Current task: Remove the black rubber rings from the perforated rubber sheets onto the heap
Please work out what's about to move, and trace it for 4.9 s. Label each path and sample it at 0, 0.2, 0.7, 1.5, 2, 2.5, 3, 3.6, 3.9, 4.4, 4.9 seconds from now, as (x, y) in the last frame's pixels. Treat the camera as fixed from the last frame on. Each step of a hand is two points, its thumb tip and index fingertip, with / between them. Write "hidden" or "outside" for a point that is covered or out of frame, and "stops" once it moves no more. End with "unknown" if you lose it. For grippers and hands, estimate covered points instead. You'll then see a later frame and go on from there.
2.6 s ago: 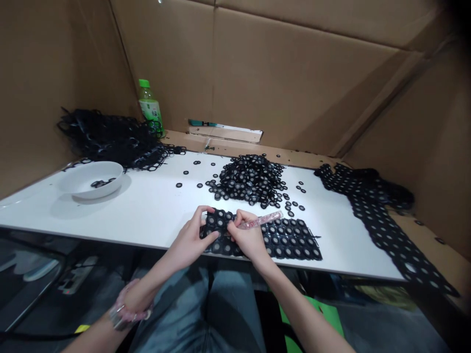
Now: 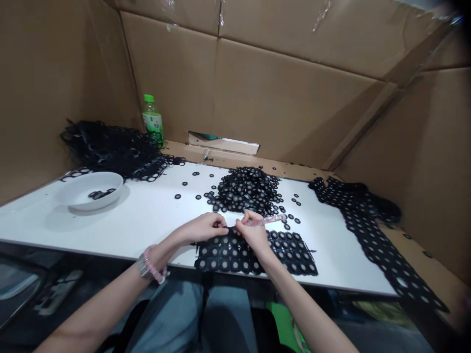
pink pen-shaped craft knife: (263, 221) (262, 221) (260, 223) (263, 227) (265, 227) (266, 238) (261, 245) (273, 241) (269, 245) (266, 246) (275, 235)
left hand: (230, 230)/(225, 234) (228, 229)/(225, 231) (228, 228)/(227, 231) (226, 237)/(227, 229) (227, 239)/(229, 228) (224, 253)/(228, 229) (227, 250)/(226, 231) (221, 270)/(224, 262) (222, 258)/(225, 260) (224, 261)/(222, 265) (228, 268)/(226, 258)
right hand: (236, 221)/(245, 226) (235, 221)/(244, 227) (234, 222)/(243, 229) (236, 230)/(244, 234) (237, 228)/(246, 234) (238, 237)/(246, 243) (235, 243)/(242, 251) (240, 239)/(252, 245) (239, 248)/(248, 252) (236, 250)/(245, 256) (246, 234)/(256, 239)

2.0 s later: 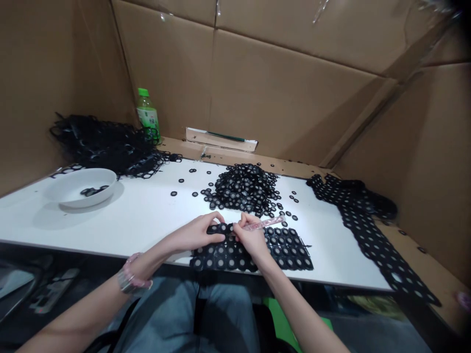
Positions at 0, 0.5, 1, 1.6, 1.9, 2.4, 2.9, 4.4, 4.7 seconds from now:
pink pen-shaped craft knife: (262, 225) (263, 235) (258, 242) (270, 238) (266, 242) (264, 244) (273, 232) (266, 217) (272, 220)
left hand: (224, 237)/(226, 225) (221, 251)/(225, 226) (223, 247)/(223, 228) (218, 267)/(221, 260) (218, 256)/(222, 258) (220, 258)/(218, 262) (225, 266)/(223, 255) (236, 228)/(227, 235) (233, 237)/(217, 236)
right hand: (234, 225)/(243, 232) (235, 235)/(243, 240) (232, 240)/(239, 248) (237, 236)/(249, 242) (236, 245)/(245, 249) (233, 248)/(242, 253) (243, 232)/(253, 237) (241, 221)/(249, 225) (244, 222)/(253, 226)

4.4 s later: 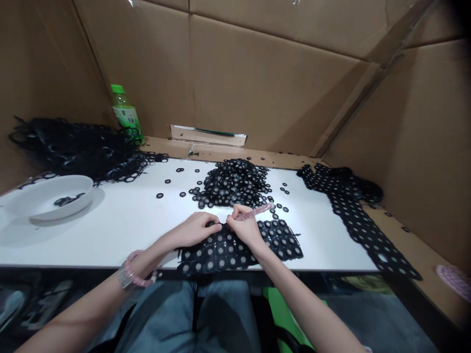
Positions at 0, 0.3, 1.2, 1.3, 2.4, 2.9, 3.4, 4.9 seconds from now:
pink pen-shaped craft knife: (255, 212) (260, 214) (253, 221) (256, 220) (253, 240) (267, 231) (262, 237) (265, 212)
left hand: (225, 226)/(216, 233) (223, 234)/(206, 235) (221, 233)/(217, 237) (225, 236)/(225, 235) (225, 245)/(227, 238) (220, 271)/(222, 262) (214, 259)/(215, 266) (228, 229)/(227, 227)
right hand: (230, 218)/(237, 221) (233, 219)/(241, 222) (229, 228)/(237, 233) (231, 226)/(239, 230) (230, 237)/(237, 246) (237, 232)/(248, 237) (233, 244)/(242, 248) (238, 214)/(247, 219)

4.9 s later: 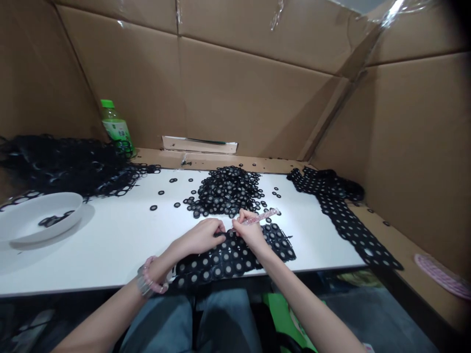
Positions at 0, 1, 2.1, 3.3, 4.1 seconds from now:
pink pen-shaped craft knife: (258, 218) (252, 219) (258, 222) (266, 223) (257, 228)
left hand: (224, 237)/(223, 236) (224, 232)/(224, 237) (226, 242)/(228, 232) (227, 257)/(230, 231) (223, 248)/(228, 227)
right hand: (233, 222)/(242, 225) (231, 224)/(238, 229) (234, 231)/(241, 235) (242, 226)/(251, 228) (234, 235)/(241, 239)

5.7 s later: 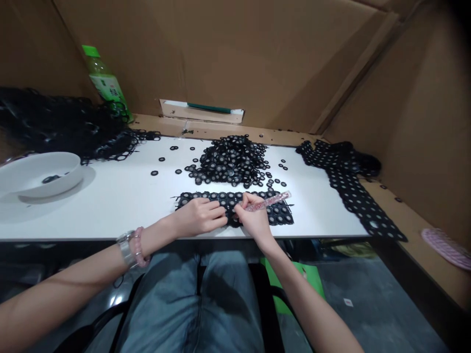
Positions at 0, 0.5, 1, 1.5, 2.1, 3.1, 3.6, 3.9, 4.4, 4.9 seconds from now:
pink pen-shaped craft knife: (265, 203) (265, 203) (265, 201) (260, 184) (264, 185) (264, 187) (261, 190) (267, 189) (267, 196) (264, 197)
left hand: (222, 216)/(217, 220) (223, 216)/(217, 221) (223, 221)/(217, 223) (232, 200)/(227, 196) (231, 195)/(226, 200) (230, 204)/(230, 195) (231, 203)/(232, 196) (235, 204)/(235, 194) (229, 216)/(237, 194) (229, 214)/(236, 196)
right hand: (239, 207)/(247, 211) (238, 206)/(247, 211) (237, 208)/(248, 211) (239, 178)/(249, 188) (239, 188)/(247, 191) (240, 193)/(248, 197) (238, 194)/(245, 199) (242, 192)/(250, 196) (240, 199)/(250, 204) (239, 203)/(248, 207)

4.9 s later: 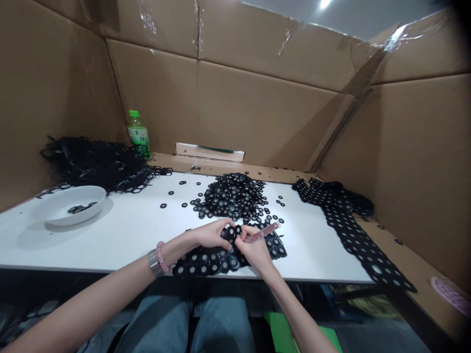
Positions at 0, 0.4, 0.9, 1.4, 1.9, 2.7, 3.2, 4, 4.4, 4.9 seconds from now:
black perforated rubber sheet: (230, 252) (232, 249) (228, 245) (231, 245) (231, 242) (231, 243) (228, 252) (215, 259) stops
pink pen-shaped craft knife: (261, 233) (271, 233) (272, 236) (275, 236) (267, 236) (264, 237) (267, 242) (258, 219) stops
left hand: (229, 249)/(236, 230) (235, 247)/(235, 230) (225, 261)/(228, 261) (232, 276)/(233, 253) (228, 257)/(225, 261) (230, 260)/(225, 263) (235, 231)/(228, 233) (223, 236)/(211, 241) (224, 232)/(218, 239) (224, 231)/(219, 239)
right hand: (239, 238)/(246, 243) (248, 230)/(257, 237) (246, 232)/(259, 240) (251, 228)/(263, 238) (243, 240)/(252, 245) (241, 245)/(250, 249) (244, 244)/(257, 249) (242, 209)/(240, 217) (231, 213)/(239, 222) (232, 225)/(239, 227)

